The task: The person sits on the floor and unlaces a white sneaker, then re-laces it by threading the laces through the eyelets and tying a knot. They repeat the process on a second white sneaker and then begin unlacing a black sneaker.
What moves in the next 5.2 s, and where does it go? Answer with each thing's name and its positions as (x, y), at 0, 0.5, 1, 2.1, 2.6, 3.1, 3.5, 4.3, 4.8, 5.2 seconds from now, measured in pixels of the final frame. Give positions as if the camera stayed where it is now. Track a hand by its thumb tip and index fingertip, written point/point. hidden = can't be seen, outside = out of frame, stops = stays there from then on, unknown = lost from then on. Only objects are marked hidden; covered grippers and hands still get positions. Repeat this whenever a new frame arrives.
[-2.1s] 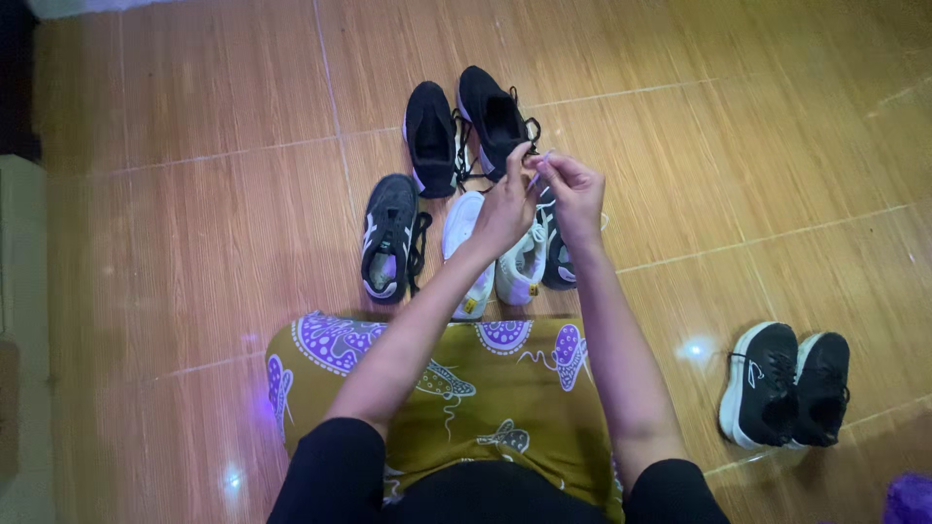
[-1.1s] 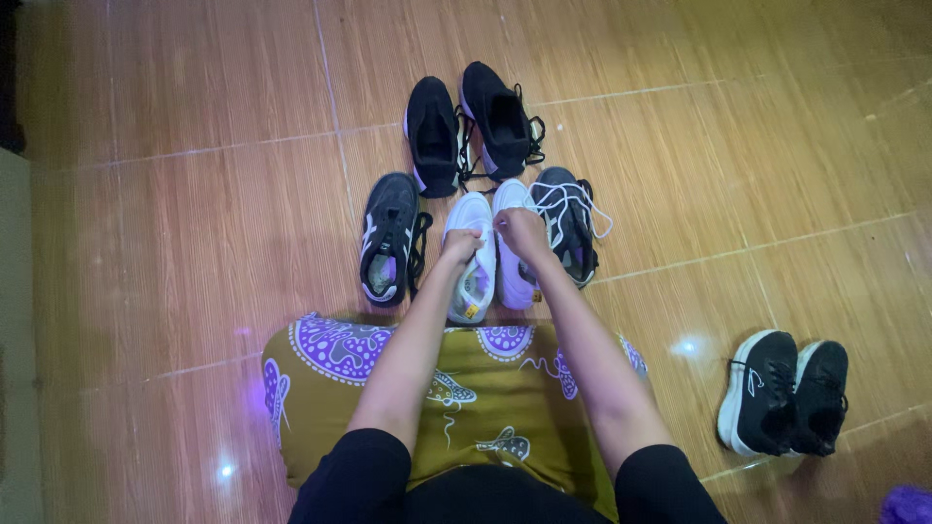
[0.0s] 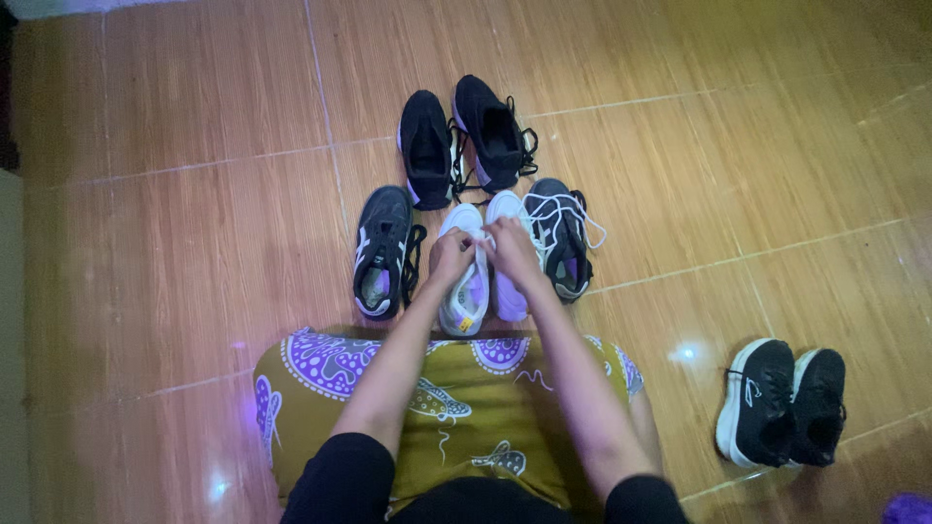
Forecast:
white sneaker with yellow heel tab: (463, 269) (457, 272) (453, 287) (455, 274) (452, 273) (449, 270) (452, 273) stops
white shoelace: (561, 218) (546, 215) (542, 226) (556, 218) (556, 214) (555, 209) (557, 211) (525, 222) (406, 244) (316, 239)
left hand: (473, 247)/(471, 242) (397, 255)/(393, 246) (451, 212)/(439, 210) (438, 262)/(441, 253) (436, 266)/(442, 253) (437, 259)/(439, 248) (440, 256)/(443, 251) (371, 229)/(375, 231) (163, 173)/(164, 176) outside
right hand: (479, 248)/(482, 235) (489, 265)/(486, 250) (456, 221)/(456, 197) (488, 222)/(491, 211) (462, 258)/(462, 261) (451, 255)/(452, 253) (449, 258)/(451, 255) (484, 281)/(489, 269) (490, 273)/(487, 272) (487, 268)/(485, 270)

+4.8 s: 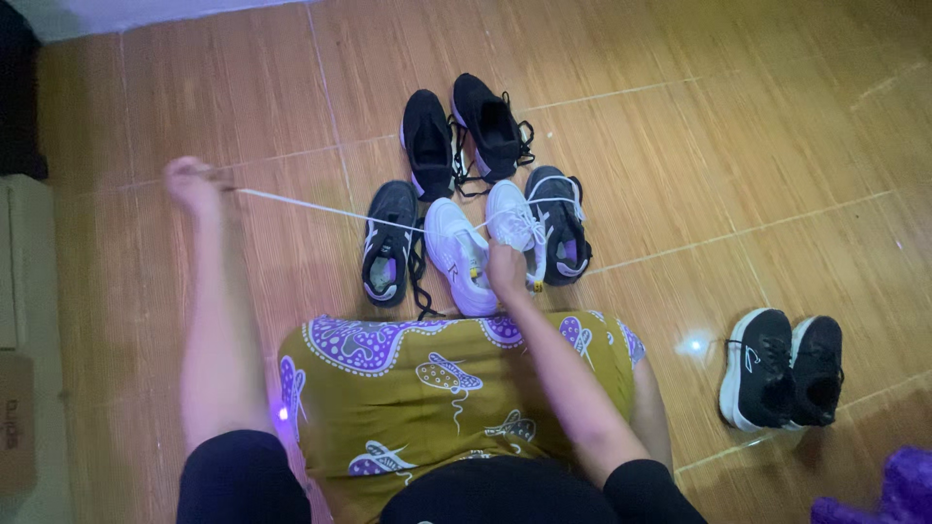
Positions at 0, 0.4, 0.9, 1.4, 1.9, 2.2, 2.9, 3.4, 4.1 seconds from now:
white shoelace: (415, 229) (332, 224) (333, 207) (345, 193) (463, 186) (489, 158) (477, 166) (485, 169) (474, 162)
left hand: (194, 167)/(195, 168) outside/(5, 142) (13, 31)/(28, 31) (33, 11)/(53, 28) outside (501, 84)/(497, 86) (496, 108)/(492, 100) (504, 112)/(471, 79) (478, 273)/(444, 250)
right hand: (497, 253)/(494, 252) (493, 249)/(491, 251) (491, 183)/(506, 181) (548, 127)/(546, 120) outside (605, 14)/outside (504, 112)/(495, 106) (508, 99)/(507, 101) (532, 56)/(534, 65)

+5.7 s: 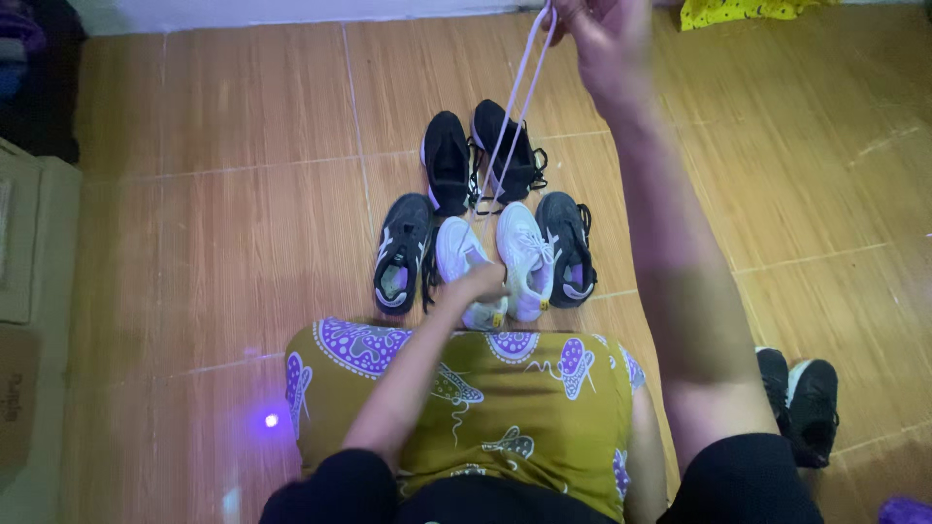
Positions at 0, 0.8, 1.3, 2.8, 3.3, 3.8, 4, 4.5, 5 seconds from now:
white shoelace: (510, 124) (493, 143) (497, 185) (455, 258) (458, 248) (426, 242) (428, 266) (445, 244) (436, 243)
right hand: outside (533, 29)/(543, 34) (609, 82)/(610, 89) (478, 259)/(477, 255) (495, 260)/(510, 231) (508, 256)/(517, 254) (510, 257)/(517, 253) (507, 262)/(510, 253) (498, 262)/(501, 250)

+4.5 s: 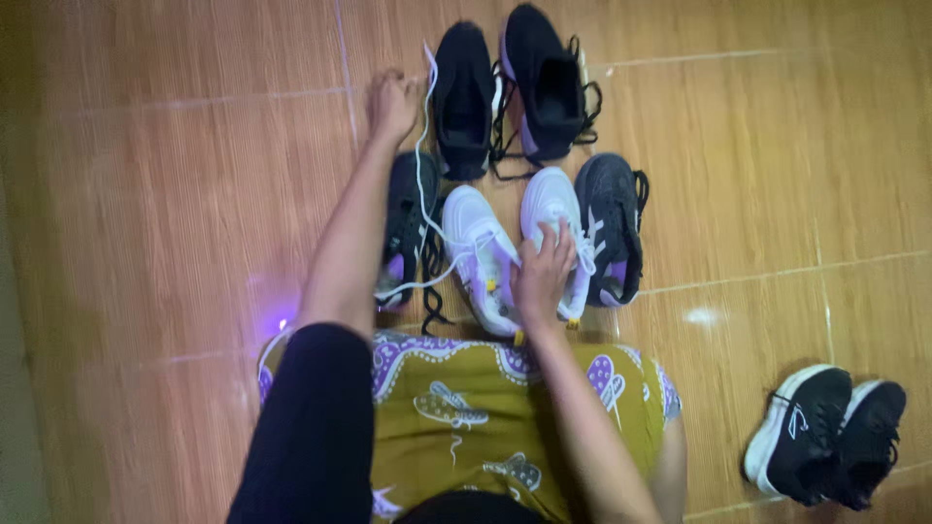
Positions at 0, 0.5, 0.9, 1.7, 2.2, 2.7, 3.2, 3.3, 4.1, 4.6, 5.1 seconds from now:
white shoelace: (437, 233) (425, 231) (441, 244) (423, 242) (419, 259) (421, 258) (424, 260) (424, 260) (428, 256) (519, 236) (530, 252)
left hand: (413, 80)/(401, 82) (412, 64)/(415, 60) (460, 131)/(455, 122) (485, 236)/(484, 229) (499, 248)/(501, 235) (496, 253)/(491, 247) (501, 249)/(493, 246) (499, 249)/(494, 244) (497, 284)/(469, 241) (474, 290)/(458, 259) (488, 280)/(478, 261)
right hand: (517, 262)/(522, 254) (505, 261)/(511, 246) (504, 260)/(506, 247) (508, 251)/(507, 247) (515, 249)/(508, 242) (517, 247)/(509, 236) (516, 246)/(508, 235) (516, 246)/(507, 236) (506, 233)/(506, 230) (839, 174)/(832, 174) (872, 175)/(883, 164)

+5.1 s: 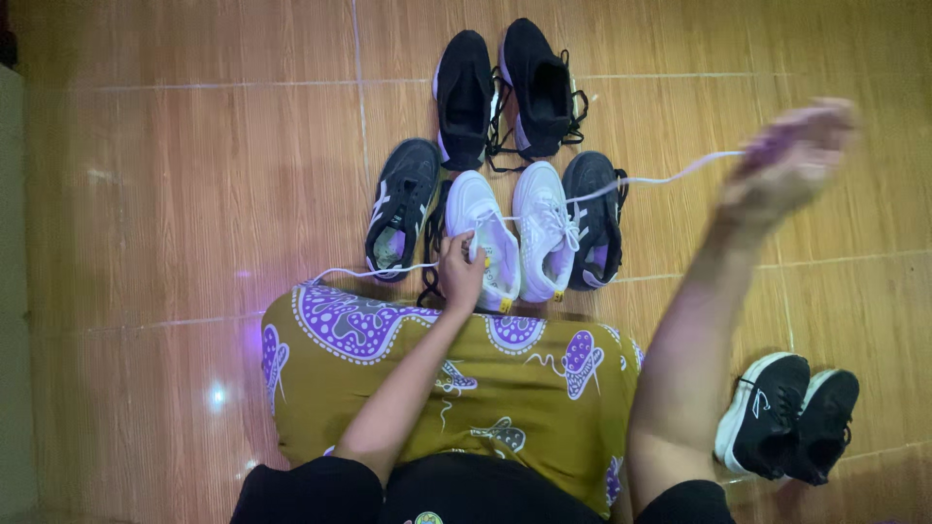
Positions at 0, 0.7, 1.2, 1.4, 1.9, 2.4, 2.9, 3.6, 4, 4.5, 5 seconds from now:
white shoelace: (517, 217) (485, 221) (483, 218) (481, 220) (424, 238) (420, 282) (404, 282) (408, 243) (446, 253) (433, 253) (424, 259)
left hand: (478, 254)/(470, 237) (467, 245)/(466, 237) (465, 241)/(468, 235) (466, 234)/(470, 234) (334, 233)/(345, 234) (325, 333)/(334, 307) (462, 236)/(461, 247) (311, 162)/(331, 168) (498, 222)/(501, 228) (370, 153)/(431, 178) (498, 229)/(494, 216)
right hand: (789, 131)/(797, 123) (477, 233)/(482, 229) (474, 234)/(478, 228) (479, 239)/(477, 225) (517, 248)/(526, 241) (518, 248)/(524, 239) (517, 248)/(522, 237) (512, 247)/(513, 236) (513, 233)/(508, 222) stops

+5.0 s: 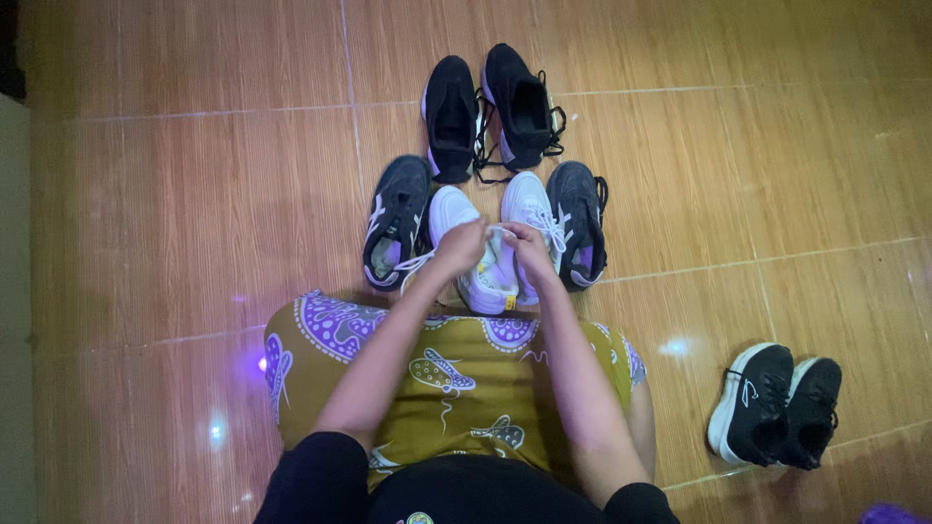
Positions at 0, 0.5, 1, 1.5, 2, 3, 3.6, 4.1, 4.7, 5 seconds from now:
white shoelace: (419, 262) (418, 264) (422, 263) (469, 236) (543, 227) (475, 233) stops
left hand: (489, 231)/(485, 219) (487, 233)/(480, 232) (488, 234)/(483, 237) (463, 263)/(443, 233) (471, 261)/(455, 234) (472, 251)/(468, 244) (468, 252)/(464, 242) (462, 241)/(465, 242) stops
right hand: (502, 234)/(494, 226) (502, 234)/(493, 227) (504, 231)/(494, 229) (541, 206)/(536, 210) (781, 176)/(774, 177) (483, 243)/(482, 240) (480, 241)/(480, 234) (475, 244)/(477, 241) (474, 239)/(475, 234) (470, 242)/(472, 232)

